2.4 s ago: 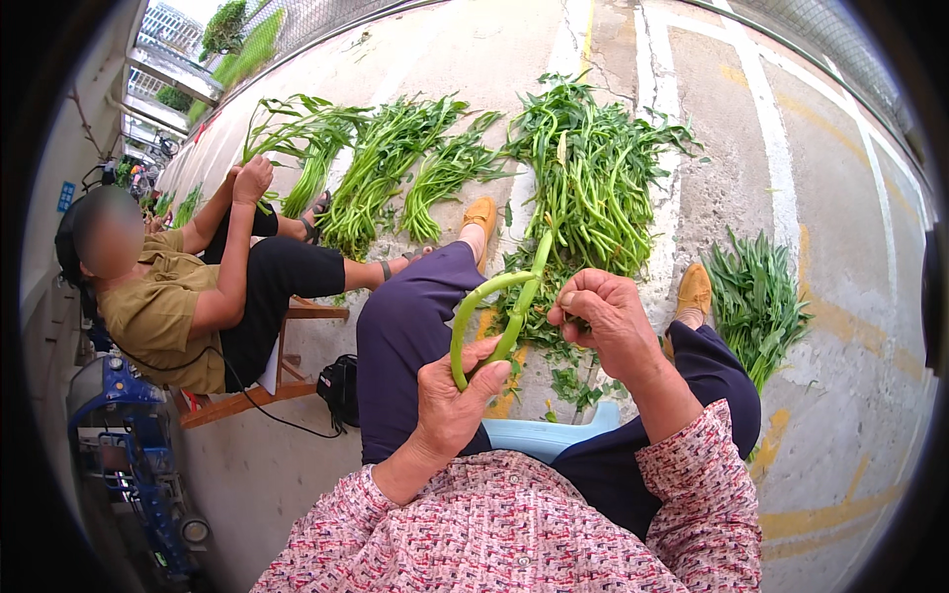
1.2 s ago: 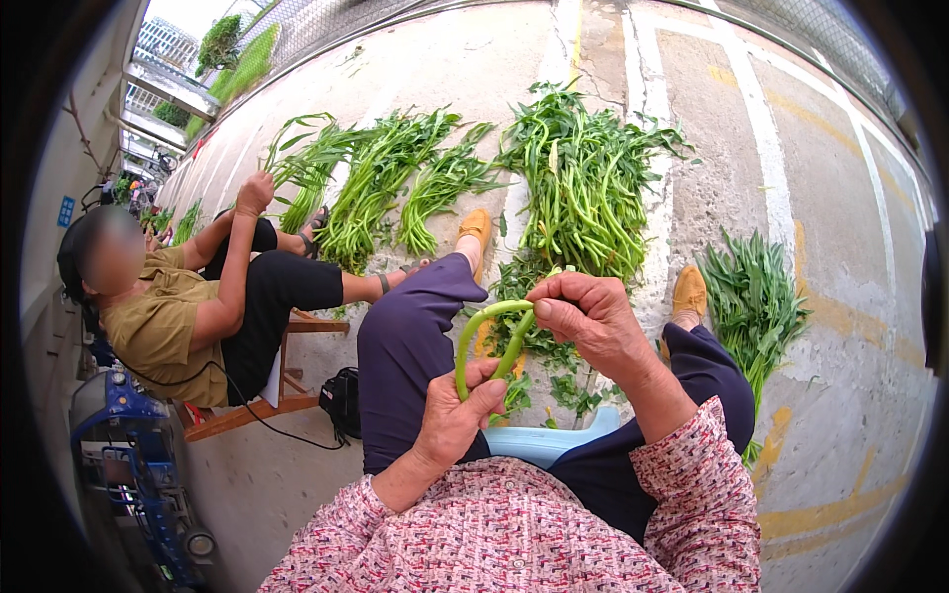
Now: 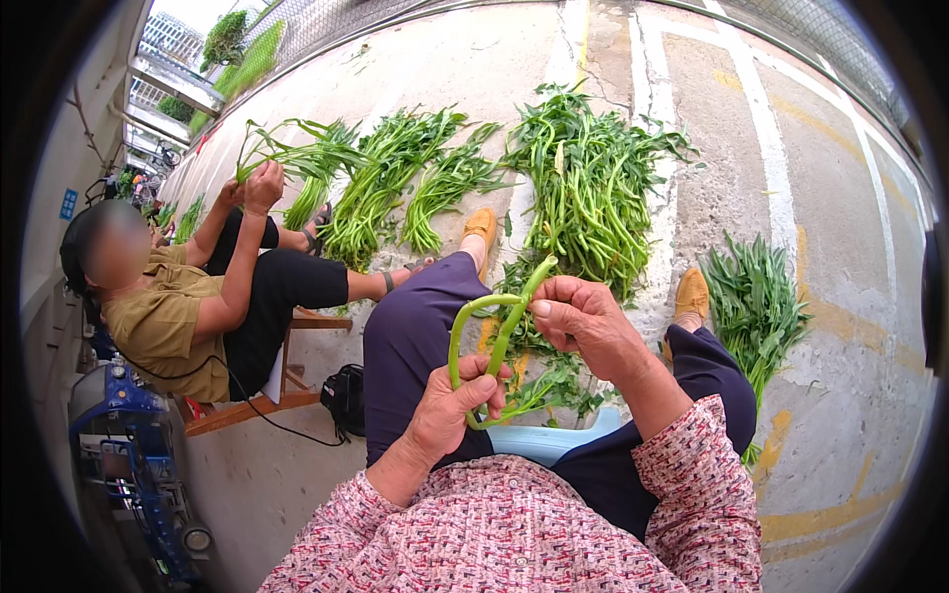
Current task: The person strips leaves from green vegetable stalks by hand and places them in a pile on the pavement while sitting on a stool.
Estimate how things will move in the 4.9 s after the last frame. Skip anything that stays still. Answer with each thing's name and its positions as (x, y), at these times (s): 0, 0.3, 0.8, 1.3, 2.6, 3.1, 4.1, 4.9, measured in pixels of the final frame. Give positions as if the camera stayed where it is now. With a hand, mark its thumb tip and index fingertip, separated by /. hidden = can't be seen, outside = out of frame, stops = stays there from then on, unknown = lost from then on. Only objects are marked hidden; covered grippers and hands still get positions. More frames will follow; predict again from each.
pair of green water spinach stalks: (492, 368) (507, 373) (492, 372) (417, 353) (439, 347) (431, 343) (405, 351) (390, 348)
left hand: (491, 378)/(505, 374) (507, 390)/(522, 386) (495, 380)/(513, 387) (367, 313)/(394, 316) (435, 325)/(459, 326) (452, 336)/(466, 337) (323, 307)/(341, 311) (305, 318)/(323, 318)
right hand: (539, 305)/(537, 315) (527, 320)/(532, 330) (517, 328)/(519, 336) (545, 300)/(538, 307) (506, 357)/(515, 369) (504, 361)/(514, 362) (508, 350)/(513, 368) (513, 361)/(515, 363)

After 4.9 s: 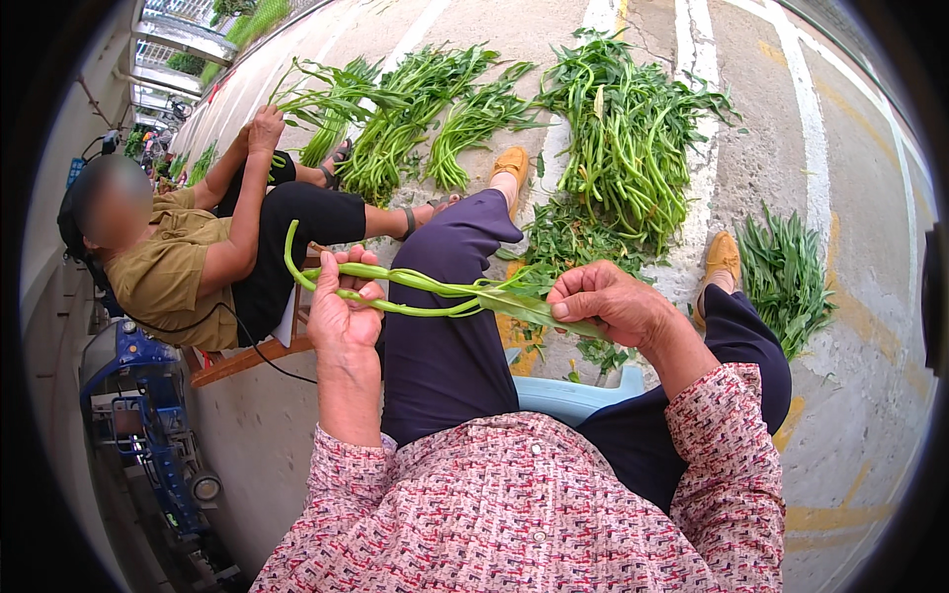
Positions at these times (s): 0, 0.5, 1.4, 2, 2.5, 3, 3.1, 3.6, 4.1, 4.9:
right hand: (554, 309)/(555, 311) (584, 310)/(579, 309) (596, 300)/(586, 305) (636, 254)/(619, 249) (600, 241)/(597, 224) (608, 254)/(595, 223) (609, 255)/(596, 220) (626, 243)/(616, 209) (653, 211)/(641, 184) (562, 294)/(553, 260)

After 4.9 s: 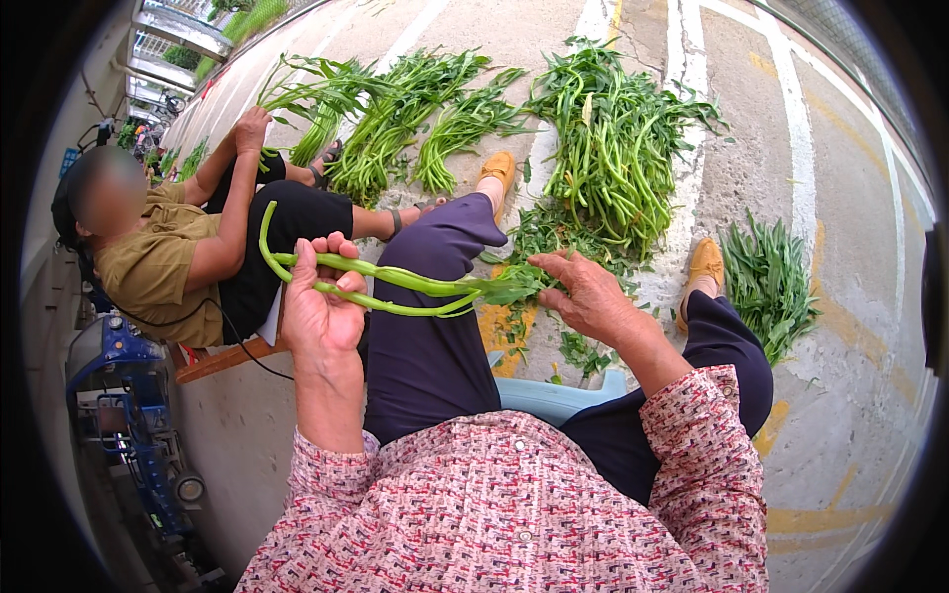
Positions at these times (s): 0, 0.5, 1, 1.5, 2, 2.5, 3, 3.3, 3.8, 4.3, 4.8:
pair of green water spinach stalks: (400, 285) (402, 291) (388, 298) (385, 312) (382, 336) (399, 344) (410, 364) (383, 346) (399, 358) (381, 362) (395, 359)
left hand: (295, 241)/(316, 240) (295, 246)/(316, 246) (333, 255)/(330, 250) (370, 286)/(343, 270) (383, 309)/(356, 299) (421, 343)/(403, 329) (442, 380)/(453, 364) (416, 354)/(419, 349) (416, 369)/(421, 364) (406, 356)/(410, 350) (416, 350)/(421, 342)
right hand: (546, 295)/(537, 262) (529, 298)/(529, 293) (562, 257)/(560, 259) (579, 244)/(575, 245) (565, 237)/(559, 234) (532, 282)/(526, 277) (532, 266)/(525, 260) (549, 270)/(541, 264) (561, 334)/(550, 323) (552, 337)/(542, 326) (561, 336)/(552, 327)

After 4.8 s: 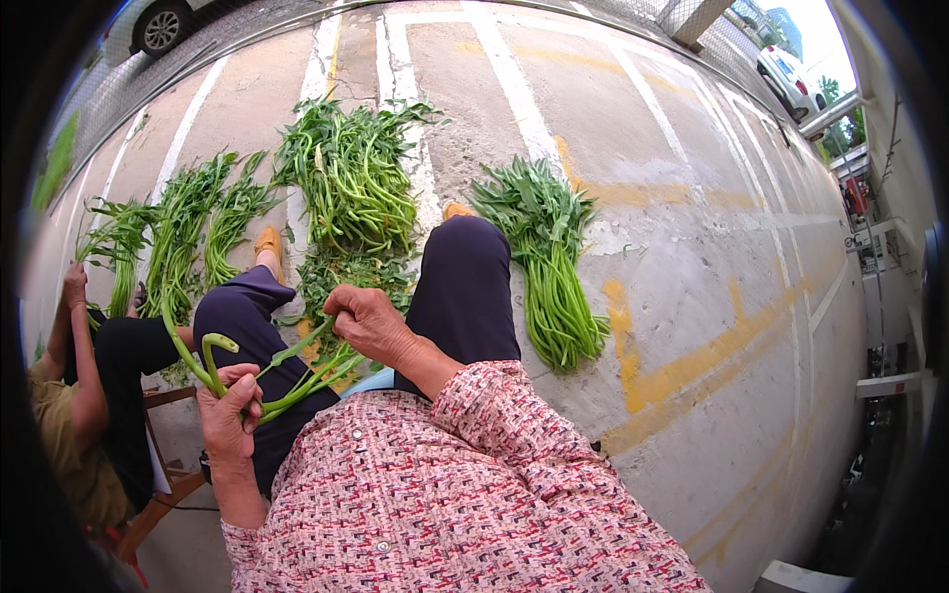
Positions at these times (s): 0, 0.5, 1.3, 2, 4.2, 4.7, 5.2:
left hand: (247, 377)/(249, 372) (264, 378)/(267, 381) (251, 375)/(257, 378) (257, 374)/(262, 377) (261, 376)/(265, 380) stops
right hand: (343, 313)/(333, 311) (347, 302)/(338, 298) (351, 294)/(341, 311) (342, 318)/(341, 329) (351, 317)/(338, 317) (341, 312)/(332, 321) (343, 321)/(337, 323)

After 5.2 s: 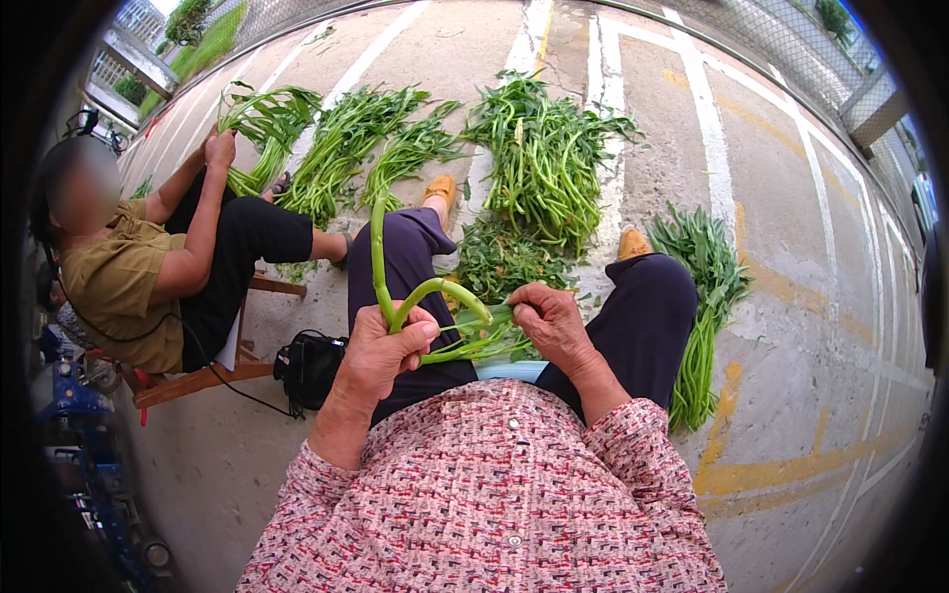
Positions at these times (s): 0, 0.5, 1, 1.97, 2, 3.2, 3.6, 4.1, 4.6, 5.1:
left hand: (432, 322)/(432, 329) (429, 321)/(430, 327) (434, 323)/(435, 330) (438, 326)/(438, 330) stops
right hand: (520, 303)/(511, 302) (534, 299)/(522, 293) (518, 301)/(514, 308) (523, 297)/(513, 296) (524, 295)/(514, 295) (524, 290)/(516, 299) (532, 279)/(529, 293) (527, 294)/(516, 292) (509, 304)/(508, 300) (513, 303)/(503, 300)

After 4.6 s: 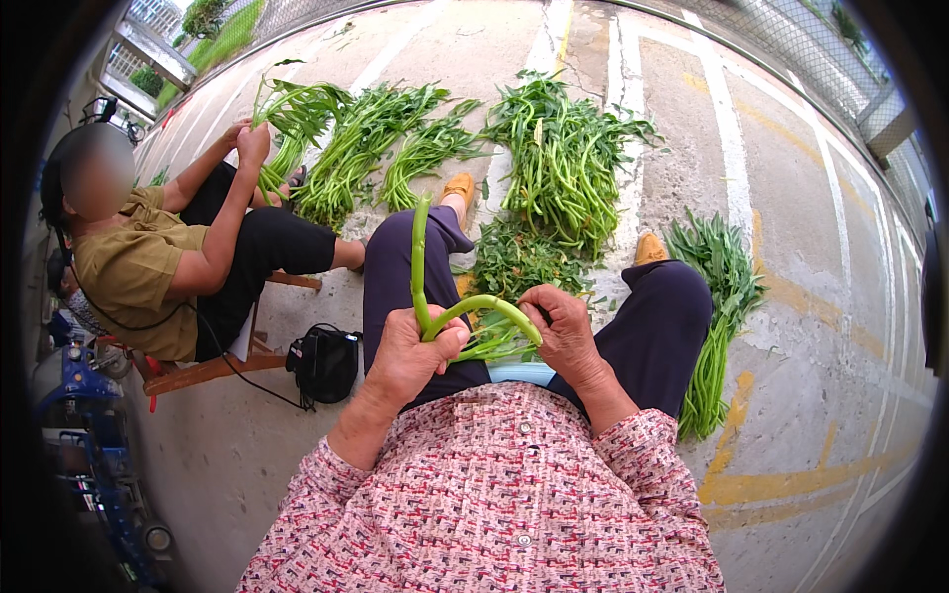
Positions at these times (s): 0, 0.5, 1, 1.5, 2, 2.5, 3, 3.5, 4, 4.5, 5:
right hand: (525, 305)/(524, 302) (529, 305)/(519, 301) (520, 321)/(514, 318) (530, 305)/(518, 302) (518, 317)/(514, 318) (521, 314)/(510, 318) (505, 325)/(508, 324) (530, 312)/(521, 310) (520, 310)/(515, 318) (509, 323)/(502, 330) (510, 319)/(509, 312)

